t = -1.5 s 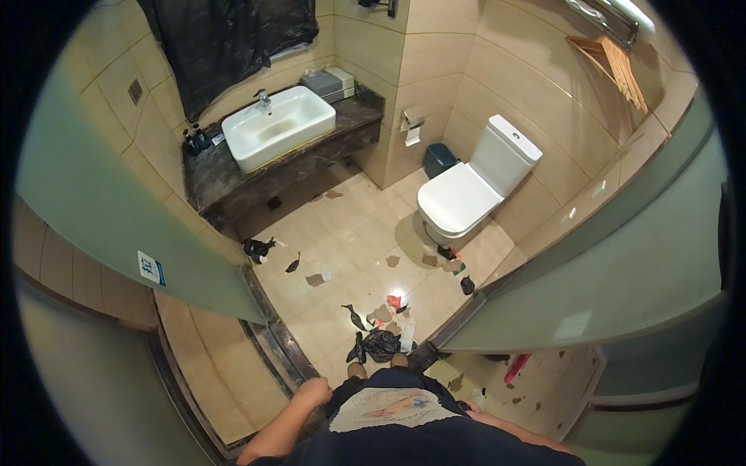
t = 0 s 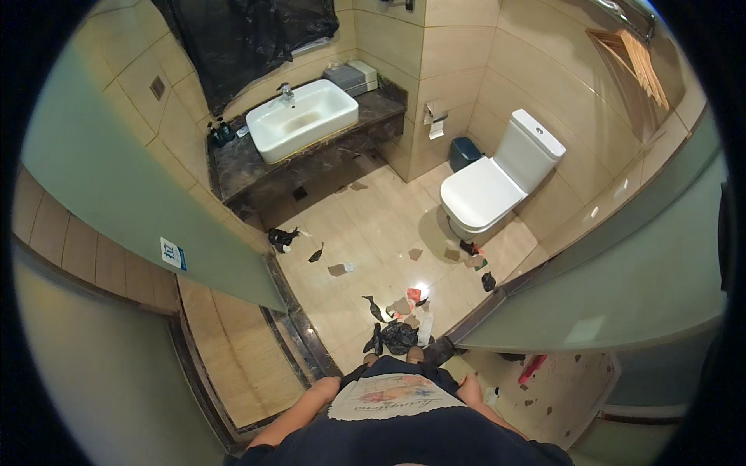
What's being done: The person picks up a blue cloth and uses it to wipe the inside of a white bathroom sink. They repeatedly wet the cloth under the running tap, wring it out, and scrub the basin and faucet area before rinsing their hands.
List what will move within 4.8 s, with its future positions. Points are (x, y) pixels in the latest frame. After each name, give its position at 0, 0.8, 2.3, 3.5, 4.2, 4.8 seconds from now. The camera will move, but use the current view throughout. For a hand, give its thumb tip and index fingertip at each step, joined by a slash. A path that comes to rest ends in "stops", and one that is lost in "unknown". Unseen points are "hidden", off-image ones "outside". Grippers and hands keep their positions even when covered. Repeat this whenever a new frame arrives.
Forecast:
blue cloth: hidden hidden outside (475, 370) (399, 229) (338, 120)
left hand: (336, 388)/(337, 387) (339, 362)/(349, 373) (359, 329)/(354, 327) (347, 340)/(344, 341) (308, 374)/(303, 377) (277, 241)/(275, 244)
right hand: (460, 386)/(462, 382) (433, 364)/(435, 359) (457, 464)/outside (488, 388)/(497, 387) (409, 227)/(414, 222) (341, 111)/(344, 110)

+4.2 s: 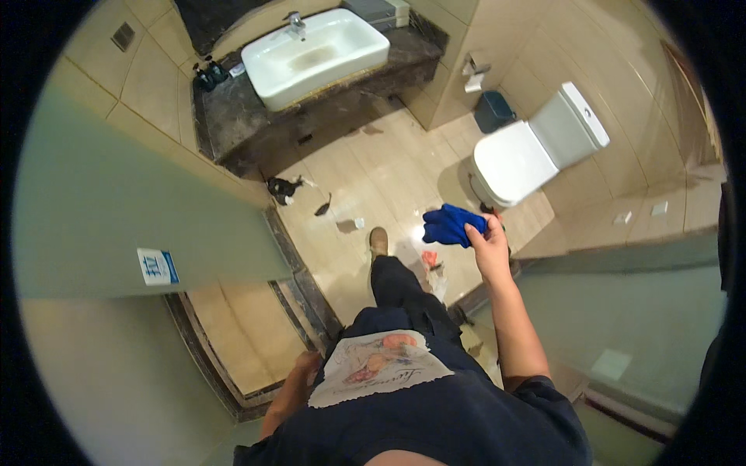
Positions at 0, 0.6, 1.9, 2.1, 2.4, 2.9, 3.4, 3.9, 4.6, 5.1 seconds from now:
blue cloth: (452, 226) (375, 64) (272, 97) (272, 95) (271, 92) (269, 92) (272, 88) hidden hidden (272, 88)
left hand: (321, 357)/(315, 360) (283, 211)/(279, 212) (279, 101)/(256, 93) (283, 95)/(255, 91) (281, 88)/(255, 88) (266, 88)/(246, 91) (266, 87)/(247, 90) unknown
right hand: (467, 227)/(471, 220) (382, 54)/(384, 51) (289, 29)/(288, 31) (290, 29)/(289, 29) (291, 25)/(290, 25) (293, 26)/(290, 13) (317, 50)/(311, 51) (322, 68)/(316, 69) (317, 70)/(315, 71) (307, 66)/(310, 63)

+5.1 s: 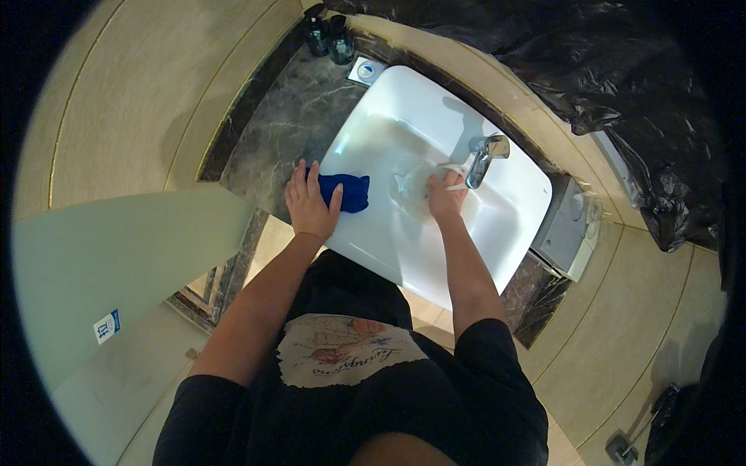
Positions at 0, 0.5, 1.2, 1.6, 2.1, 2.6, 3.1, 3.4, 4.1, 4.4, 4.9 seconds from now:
blue cloth: (344, 192) (345, 192) (345, 193) (344, 191) (344, 192) (342, 192) (344, 189) (344, 189) (345, 190) (342, 189) (323, 188)
right hand: (435, 178)/(445, 173) (435, 202)/(437, 186) (451, 206)/(465, 194) (447, 210)/(462, 200) (459, 195)/(463, 190) (470, 191)/(470, 190) (486, 159)/(485, 146) (498, 175)/(492, 159) (455, 181)/(455, 180) (456, 182)/(457, 177) (471, 191)/(462, 183)

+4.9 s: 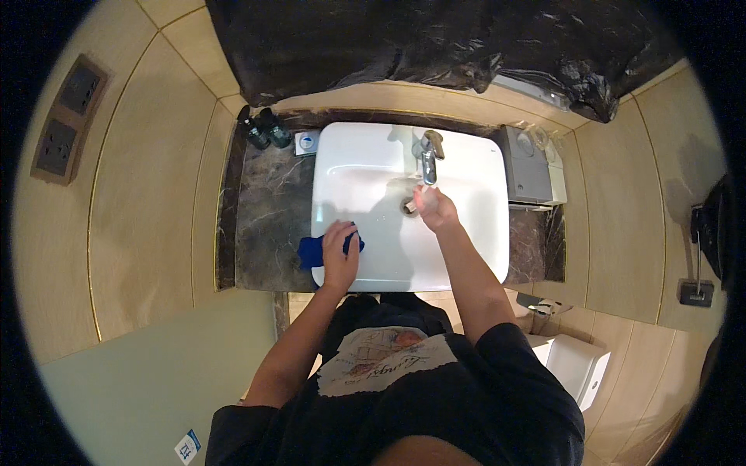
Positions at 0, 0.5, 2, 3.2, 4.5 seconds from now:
blue cloth: (322, 249) (327, 248) (410, 205) (384, 211) (391, 211)
left hand: (358, 243)/(352, 229) (391, 189)/(414, 193) (407, 205)/(400, 197) (380, 212)/(370, 206) (390, 213)/(380, 205)
right hand: (436, 189)/(425, 187) (413, 208)/(399, 206) (445, 207)/(439, 208) (416, 212)/(412, 203) (418, 205)/(419, 192)

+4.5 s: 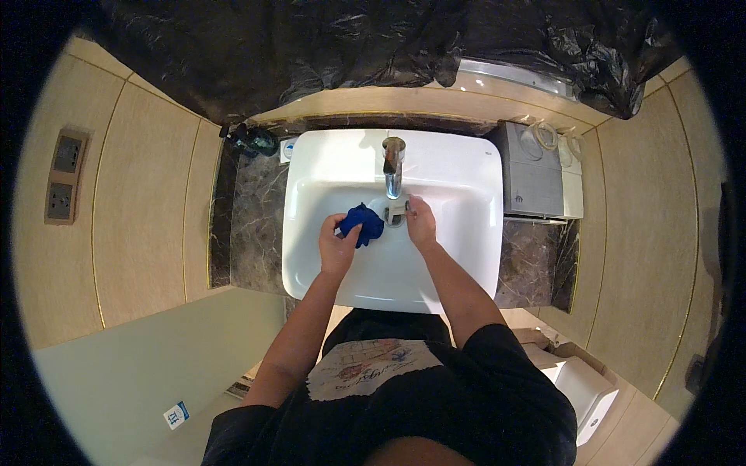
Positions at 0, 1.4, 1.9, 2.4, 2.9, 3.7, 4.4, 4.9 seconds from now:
blue cloth: (361, 224) (373, 226) (402, 208) (373, 238) (370, 227) (387, 228) (395, 225) (400, 228)
sink drain stopper: (396, 213) (401, 214) (400, 214) (398, 214) (423, 205) (422, 210) (427, 204) (421, 178)
left hand: (358, 226)/(348, 218) (360, 227)/(356, 219) (383, 202)/(386, 199) (367, 223)/(366, 219) (368, 213)/(364, 207) (382, 243)/(380, 225) (381, 227)/(387, 218) (384, 240)/(386, 226)
right hand: (407, 211)/(410, 197) (403, 216)/(414, 202) (410, 202)/(413, 195) (394, 236)/(397, 222) (426, 220)/(429, 203) (395, 233)/(394, 223) (408, 218)/(415, 205) (415, 192)/(417, 165)

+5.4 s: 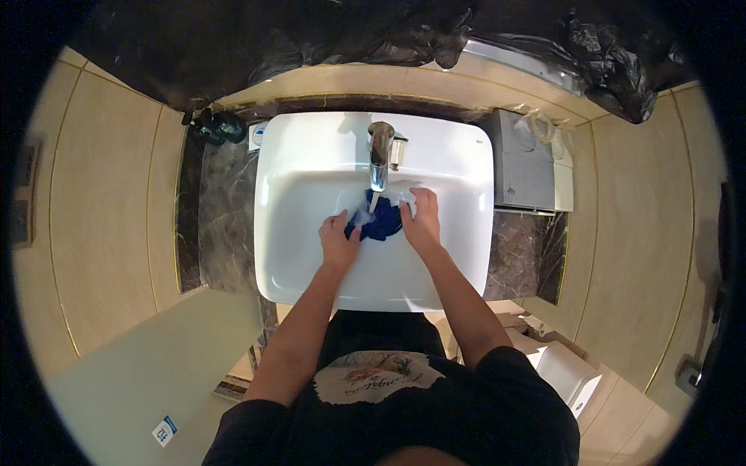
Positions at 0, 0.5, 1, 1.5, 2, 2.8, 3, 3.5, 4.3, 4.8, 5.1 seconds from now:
blue cloth: (377, 218) (371, 212) (362, 216) (365, 209) (368, 214) (371, 219) (368, 204) (348, 203) stops
left hand: (356, 232)/(346, 211) (362, 231)/(355, 206) (359, 232)/(358, 221) (363, 211)/(360, 200) (367, 225)/(360, 201) (366, 226)/(359, 217) (350, 220)/(343, 203) (361, 178)/(384, 181) (339, 192)/(335, 187) (206, 123)/(190, 117) (196, 126)/(194, 115)
right hand: (398, 207)/(414, 186) (384, 229)/(389, 216) (374, 231)/(377, 217) (375, 210)/(378, 206) (372, 223)/(377, 207) (374, 218)/(377, 212) (389, 212)/(393, 197) (378, 194)/(369, 191) (386, 195)/(380, 193) (397, 220)/(394, 216) (406, 239)/(403, 234)

